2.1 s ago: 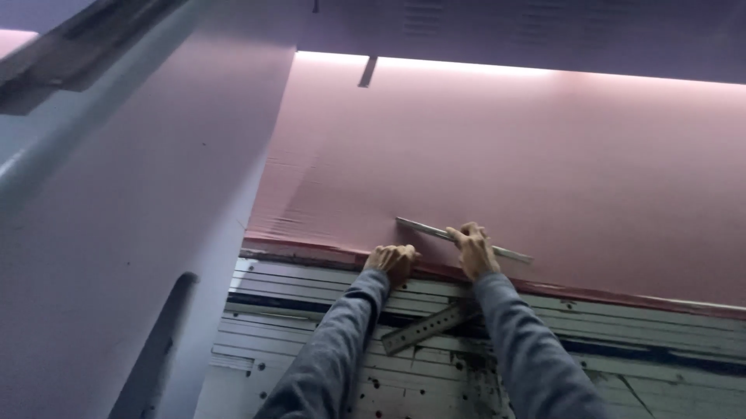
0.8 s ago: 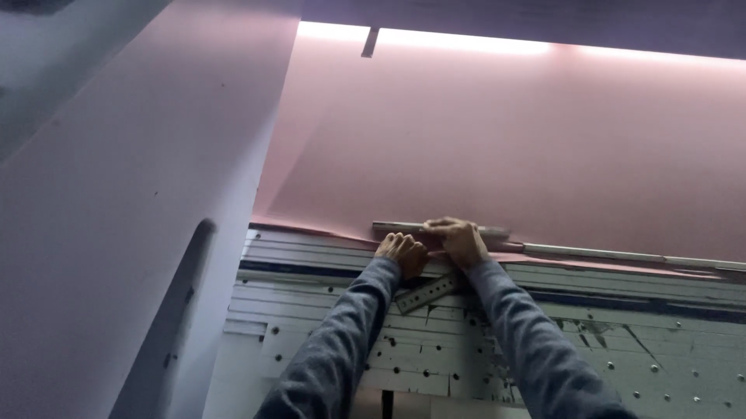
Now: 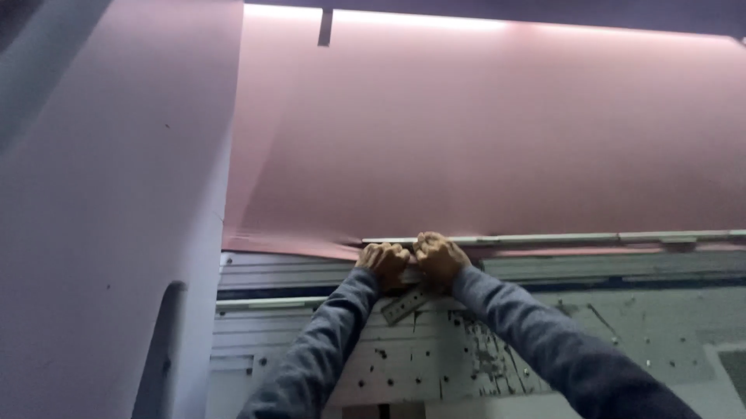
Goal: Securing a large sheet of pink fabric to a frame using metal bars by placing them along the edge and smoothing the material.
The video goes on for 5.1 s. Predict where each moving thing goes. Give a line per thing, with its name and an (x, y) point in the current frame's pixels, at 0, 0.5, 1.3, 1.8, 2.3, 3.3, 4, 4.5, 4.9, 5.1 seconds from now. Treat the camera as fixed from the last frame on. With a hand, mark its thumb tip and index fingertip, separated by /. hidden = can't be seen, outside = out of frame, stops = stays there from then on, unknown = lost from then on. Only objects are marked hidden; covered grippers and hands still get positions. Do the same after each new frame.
silver metal clamp bar: (268, 303) (268, 303) (268, 303) (268, 303) (293, 304) (319, 211) (319, 211) (319, 211) (316, 216) (291, 233)
large pink fabric sheet: (478, 137) (470, 136) (470, 136) (470, 136) (424, 143) (401, 134) (408, 143) (405, 137) (405, 136) (413, 134)
left hand: (403, 273)/(399, 264) (422, 219)/(393, 191) (405, 208)/(384, 186) (399, 213)/(384, 192) (295, 249)/(299, 239) (275, 234)/(275, 235) (272, 235)/(267, 243) (271, 247)/(265, 260) (262, 246)/(262, 261) (263, 245)/(263, 262)
right hand: (421, 254)/(416, 250) (420, 261)/(417, 258) (482, 175)/(471, 208) (443, 221)/(440, 228) (279, 314)/(274, 305) (289, 246)/(292, 236) (288, 235)/(300, 245) (292, 250)/(301, 262) (326, 222)/(318, 219) (291, 242)/(274, 239)

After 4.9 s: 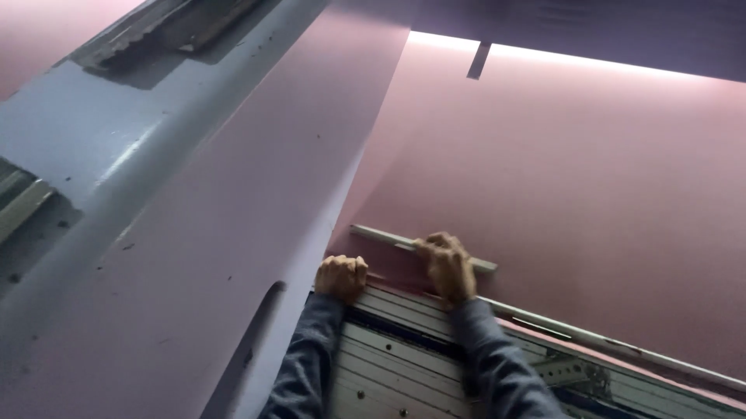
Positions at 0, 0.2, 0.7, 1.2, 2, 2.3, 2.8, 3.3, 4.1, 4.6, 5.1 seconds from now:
silver metal clamp bar: (422, 248) (392, 258) (391, 268) (396, 274) (389, 273) (389, 273) (389, 273) (389, 273) hidden hidden hidden
left hand: (359, 260)/(354, 275) (359, 259)/(355, 275) (359, 257)/(358, 269) (344, 228)/(348, 223) (371, 221)/(347, 202) (375, 215)/(350, 197) (380, 224)/(355, 203) (402, 325)/(393, 296) outside outside outside
right hand: (427, 255)/(420, 249) (387, 265)/(372, 257) (383, 275)/(377, 270) (362, 292)/(367, 295) (411, 208)/(387, 198) (415, 230)/(413, 233) (448, 243)/(488, 234) (420, 317)/(438, 283) outside outside outside

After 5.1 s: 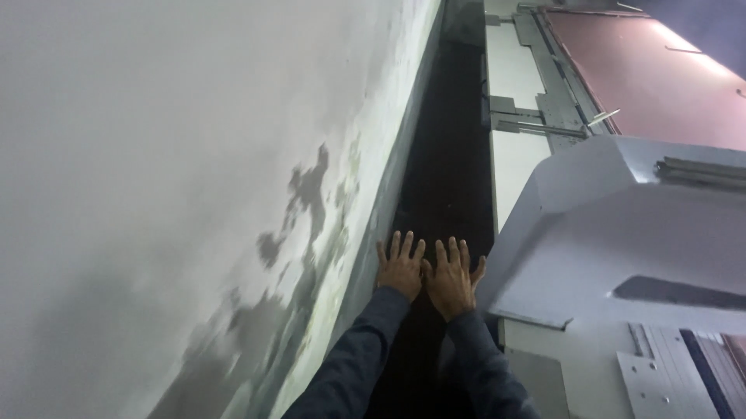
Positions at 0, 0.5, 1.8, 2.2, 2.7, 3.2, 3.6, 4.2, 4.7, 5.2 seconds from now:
large pink fabric sheet: (653, 76) (653, 76) (653, 76) (653, 76) outside outside outside outside outside outside
left hand: (417, 269)/(422, 242) outside unknown
right hand: (423, 260)/(438, 244) outside unknown

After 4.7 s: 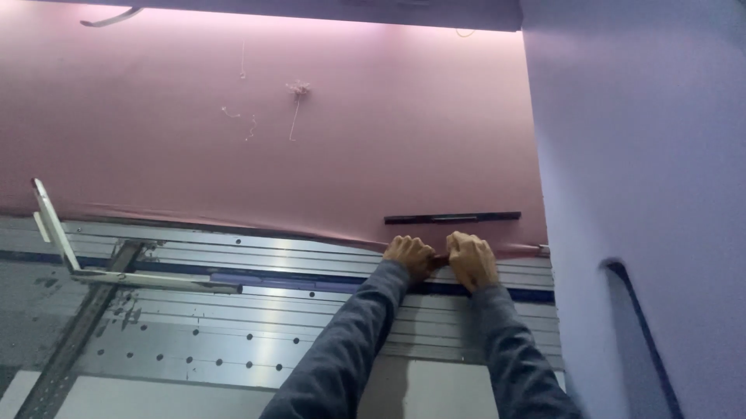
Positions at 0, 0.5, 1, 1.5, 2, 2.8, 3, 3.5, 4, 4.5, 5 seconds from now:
black clamp bar: (452, 218) (463, 245) (469, 253) (477, 255) (479, 254) (472, 254) stops
large pink fabric sheet: (286, 128) (296, 119) (302, 120) (294, 151) stops
left hand: (437, 268)/(428, 258) (436, 261)/(428, 259) (435, 264)/(430, 262) (448, 235)/(445, 232) (453, 218)/(427, 193) (451, 212)/(425, 189) (448, 210)/(424, 187) (447, 207)/(423, 185) (435, 215)/(423, 194) (319, 210)/(309, 190) (256, 205)/(245, 181)
right hand: (450, 242)/(451, 247) (455, 243)/(444, 236) (465, 255)/(448, 240) (457, 274)/(450, 249) (450, 246)/(447, 243) (462, 208)/(493, 192) (460, 208)/(492, 192) (494, 196)/(528, 189) (488, 197)/(520, 185) (312, 204)/(335, 185) (234, 195)/(268, 175)

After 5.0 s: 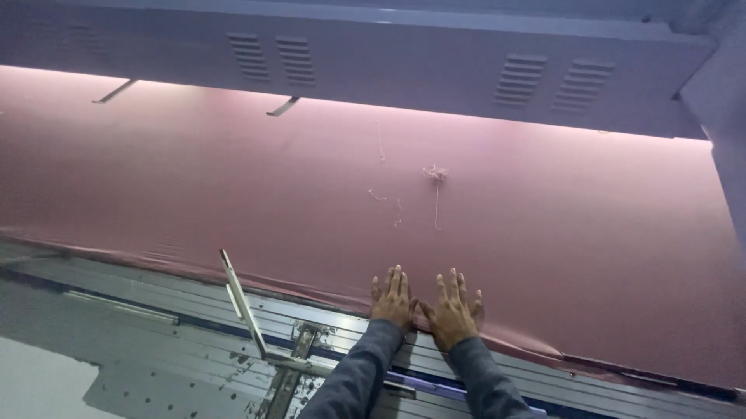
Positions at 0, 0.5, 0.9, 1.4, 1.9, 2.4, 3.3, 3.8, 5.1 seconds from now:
tangled clump of pink thread: (435, 173) (435, 173) (435, 173) (435, 173) (427, 181) (414, 211) hidden hidden hidden
short pink thread scrap: (377, 196) (377, 196) (377, 196) (377, 196) (377, 196) (377, 196) (377, 196) (368, 206) (412, 237)
left hand: (416, 298)/(404, 273) (406, 282)/(392, 258) (416, 247)/(397, 221) (435, 202)/(423, 185) (428, 190)/(423, 178) (403, 198)/(411, 193) (387, 201)/(377, 185) (362, 211)/(369, 194) (268, 407)/(276, 401)
right hand: (418, 299)/(440, 277) (409, 279)/(425, 256) (416, 256)/(432, 235) (436, 197)/(455, 186) (421, 209)/(420, 192) (414, 209)/(422, 193) (399, 221)/(410, 204) (366, 238)/(364, 219) outside

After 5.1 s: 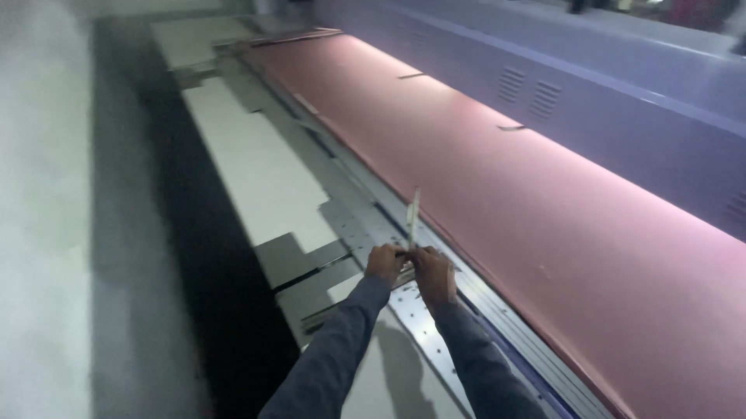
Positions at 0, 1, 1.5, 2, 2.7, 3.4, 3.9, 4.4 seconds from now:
blue clamp bar: hidden hidden hidden (501, 341) (559, 379) (598, 335) (590, 333) (590, 333)
large pink fabric sheet: (542, 215) (542, 215) (542, 215) (542, 215) (555, 229) (551, 223) (553, 220) (550, 228)
left hand: (404, 252)/(409, 253) outside/(114, 386) (383, 307)/(386, 273) (519, 359)/(540, 347) (546, 343)/(551, 333) (551, 327)/(555, 326) (564, 332)/(550, 320) (540, 354)/(540, 342)
right hand: (411, 257)/(406, 257) (148, 414)/(116, 391) (395, 314)/(390, 277) (557, 394)/(554, 364) (544, 368)/(545, 366) (595, 333)/(597, 333) (573, 327)/(571, 340) (578, 334)/(574, 344)

